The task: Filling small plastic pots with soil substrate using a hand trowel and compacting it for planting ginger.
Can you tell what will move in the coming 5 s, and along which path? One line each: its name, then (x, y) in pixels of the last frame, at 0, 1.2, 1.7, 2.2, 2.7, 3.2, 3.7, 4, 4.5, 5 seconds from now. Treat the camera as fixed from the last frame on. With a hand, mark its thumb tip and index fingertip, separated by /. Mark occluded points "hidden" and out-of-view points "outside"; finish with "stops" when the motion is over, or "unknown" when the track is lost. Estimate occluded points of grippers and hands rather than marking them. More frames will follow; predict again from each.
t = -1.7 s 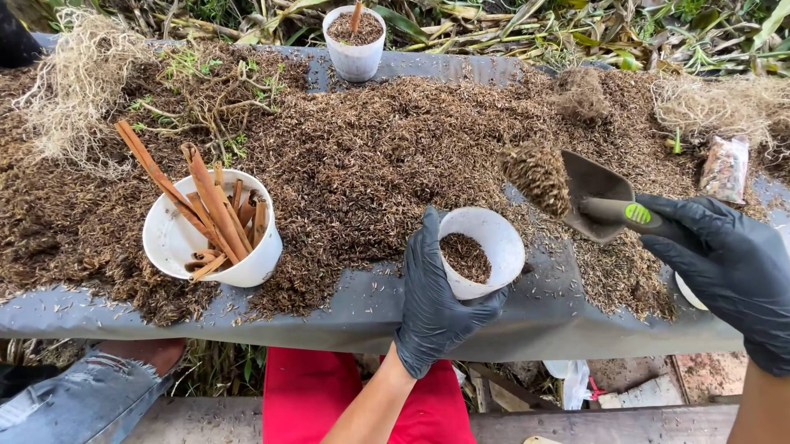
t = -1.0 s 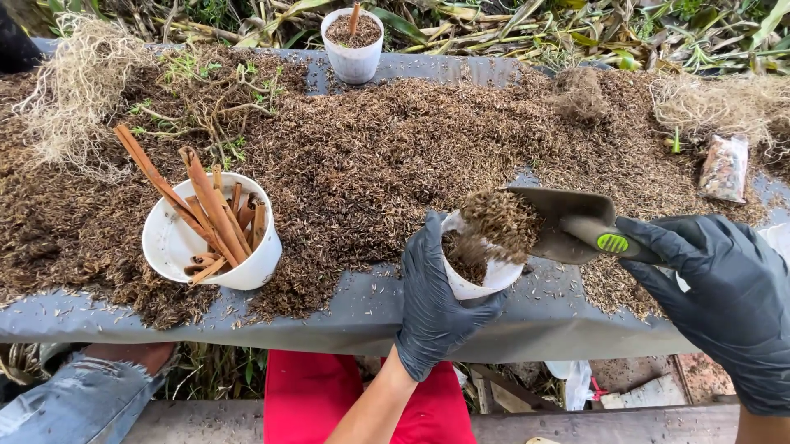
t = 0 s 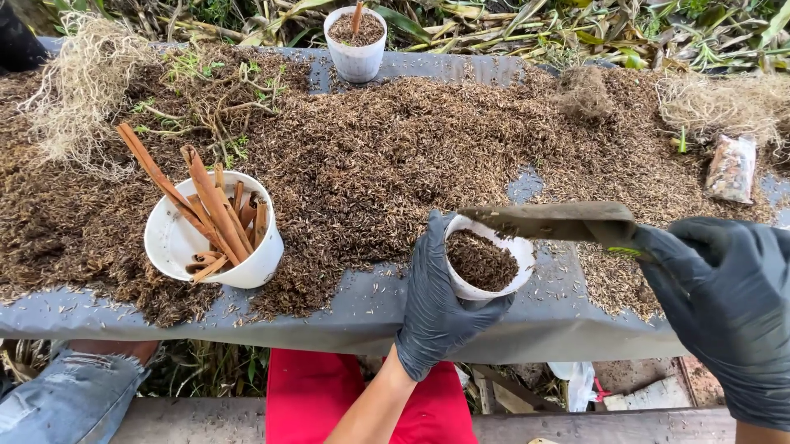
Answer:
hand trowel with grey and green handle: (595, 228) (632, 212) (619, 223) (628, 213) (555, 188) (549, 194) (589, 198) (597, 222) (644, 208) (624, 212)
left hand: (511, 288)/(436, 217) (498, 289)/(419, 214) (511, 291)/(422, 213) (512, 296)/(462, 218) (503, 298)/(452, 218) (503, 295)/(455, 224) (501, 290)/(447, 220) (502, 291)/(442, 215) (498, 297)/(453, 229) (497, 288)/(446, 224)
right hand: (645, 255)/(652, 222) (678, 240)/(682, 197) (663, 250)/(660, 210) (662, 234)/(667, 205) (582, 204)/(588, 186) (579, 210)/(569, 183) (622, 225)/(623, 188) (643, 247)/(644, 209) (686, 241)/(704, 204) (644, 243)/(657, 218)

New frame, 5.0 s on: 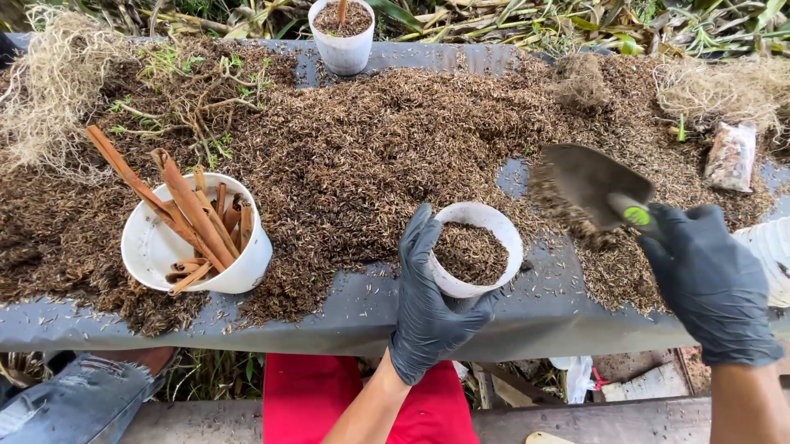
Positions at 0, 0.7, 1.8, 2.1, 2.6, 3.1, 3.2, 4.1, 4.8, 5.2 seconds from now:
hand trowel with grey and green handle: (621, 203) (607, 160) (568, 209) (545, 200) (525, 203) (573, 197) (583, 204) (601, 220) (610, 150) (602, 150)
left hand: (491, 287)/(436, 223) (489, 287)/(439, 223) (493, 289)/(440, 222) (491, 289)/(439, 223) (493, 286)/(446, 224) (491, 290)/(447, 226) (491, 291)/(447, 226) (489, 294)/(457, 237) (490, 292)/(451, 239) (485, 296)/(449, 238)
right hand: (641, 235)/(654, 209) (620, 191)/(637, 168) (599, 230)/(593, 206) (569, 215)/(561, 201) (554, 217)/(542, 204) (605, 231)/(601, 194) (620, 238)/(618, 197) (643, 249)/(654, 219) (629, 166)/(644, 159) (614, 174)/(629, 157)

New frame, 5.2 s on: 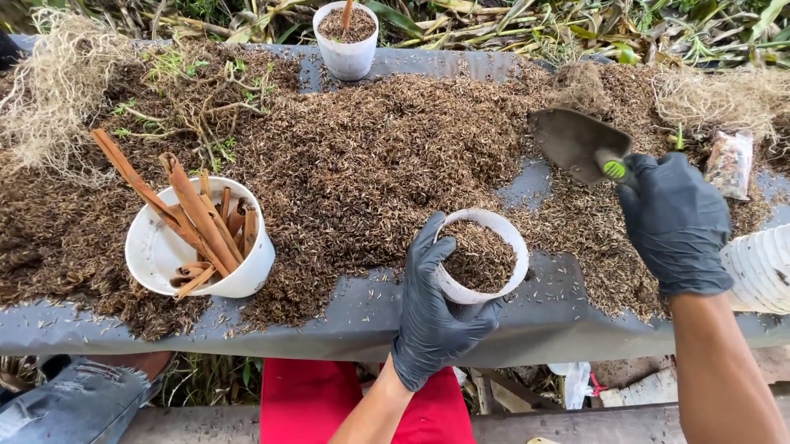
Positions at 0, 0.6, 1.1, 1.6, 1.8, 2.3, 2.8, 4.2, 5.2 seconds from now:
hand trowel with grey and green handle: (602, 158) (550, 196) (587, 194) (586, 231) (587, 239) (607, 235) (609, 244) (648, 166) (620, 186)
left hand: (488, 301)/(454, 243) (491, 299)/(455, 242) (490, 297)/(455, 235) (490, 299)/(448, 228) (495, 297)/(448, 228) (491, 300)/(460, 238) stops
right hand: (615, 182)/(630, 165) (568, 209)/(560, 196) (623, 227)/(622, 192) (632, 262)/(632, 224) (631, 271)/(632, 238) (658, 276)/(656, 233) (673, 275)/(658, 234) (654, 196)/(676, 192) (629, 210)/(640, 209)

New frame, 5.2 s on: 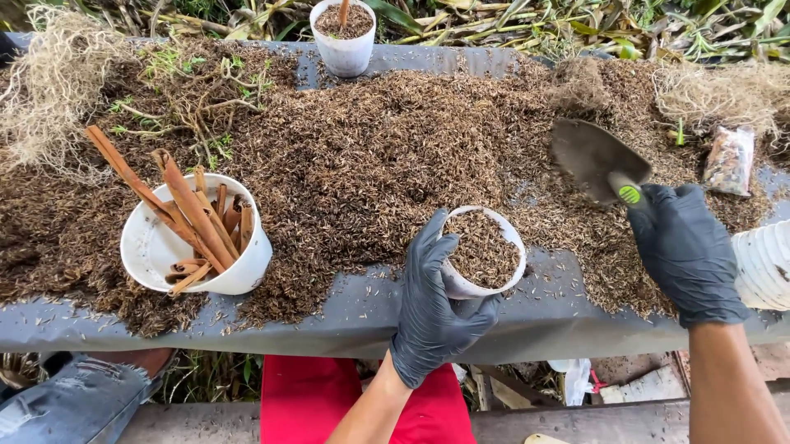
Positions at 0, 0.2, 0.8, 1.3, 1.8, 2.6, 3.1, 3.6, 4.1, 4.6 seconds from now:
hand trowel with grey and green handle: (618, 181) (609, 172) (591, 184) (623, 221) (615, 259) (575, 214) (593, 240) (627, 224) (584, 238) (558, 200)
left hand: (489, 295)/(455, 238) (489, 295)/(455, 239) (487, 293)/(455, 238) (490, 293)/(454, 237) (489, 293)/(452, 234) (499, 298)/(449, 229) (499, 295)/(434, 222) (495, 292)/(436, 232) (491, 283)/(425, 229) (490, 288)/(426, 229)
right hand: (628, 205)/(639, 204) (625, 204)/(636, 190) (606, 208)/(625, 192) (654, 243)/(652, 228) (653, 277)/(642, 264) (614, 245)/(617, 215) (640, 287)/(649, 243) (669, 274)/(677, 239) (612, 255)/(615, 245) (586, 224)/(589, 206)

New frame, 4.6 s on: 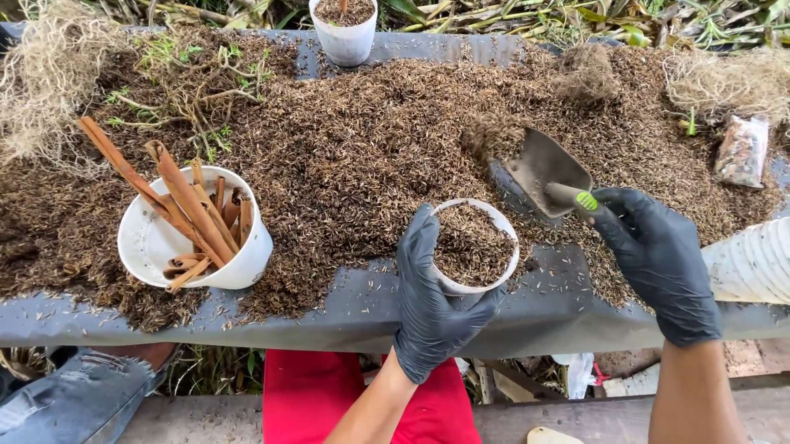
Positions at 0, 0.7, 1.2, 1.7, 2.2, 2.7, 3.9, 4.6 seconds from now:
hand trowel with grey and green handle: (565, 194) (607, 242) (595, 259) (594, 253) (607, 234) (653, 207) (563, 177) (594, 215)
left hand: (495, 284)/(430, 224) (504, 278)/(435, 220) (508, 280)/(435, 218) (507, 280)/(432, 221) (504, 289)/(436, 219) (478, 288)/(420, 215) (500, 284)/(435, 222) (499, 282)/(434, 220)
right hand: (594, 219)/(597, 200) (636, 276)/(651, 245) (638, 297)/(654, 255) (642, 297)/(655, 250) (650, 282)/(664, 237) (684, 240)/(698, 221) (588, 195)/(587, 179) (640, 251)/(639, 212)

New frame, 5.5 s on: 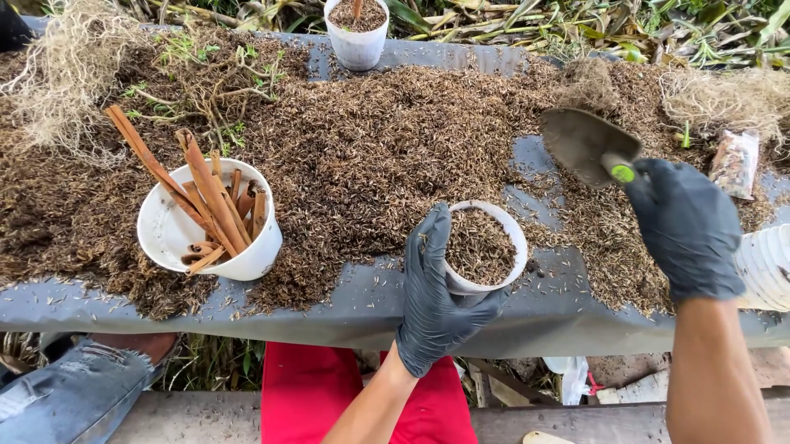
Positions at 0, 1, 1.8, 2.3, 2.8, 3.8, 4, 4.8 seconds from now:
small white plastic pot: (483, 248) (483, 246) (486, 244) (488, 243) (488, 246) (489, 249) (490, 251) (504, 256)
hand trowel with grey and green handle: (611, 163) (544, 178) (588, 230) (623, 224) (627, 199) (639, 201) stops
left hand: (503, 283)/(443, 220) (498, 283)/(444, 216) (504, 274)/(444, 213) (504, 278)/(451, 215) (498, 288)/(468, 227) (508, 281)/(459, 217) (509, 281)/(462, 218) (511, 289)/(473, 219)
right hand: (626, 177)/(640, 169) (572, 199)/(563, 184) (630, 277)/(636, 234) (653, 266)/(668, 236) (633, 210)/(633, 198) (537, 299)/(505, 244) (517, 299)/(501, 248) (545, 350)/(496, 271)

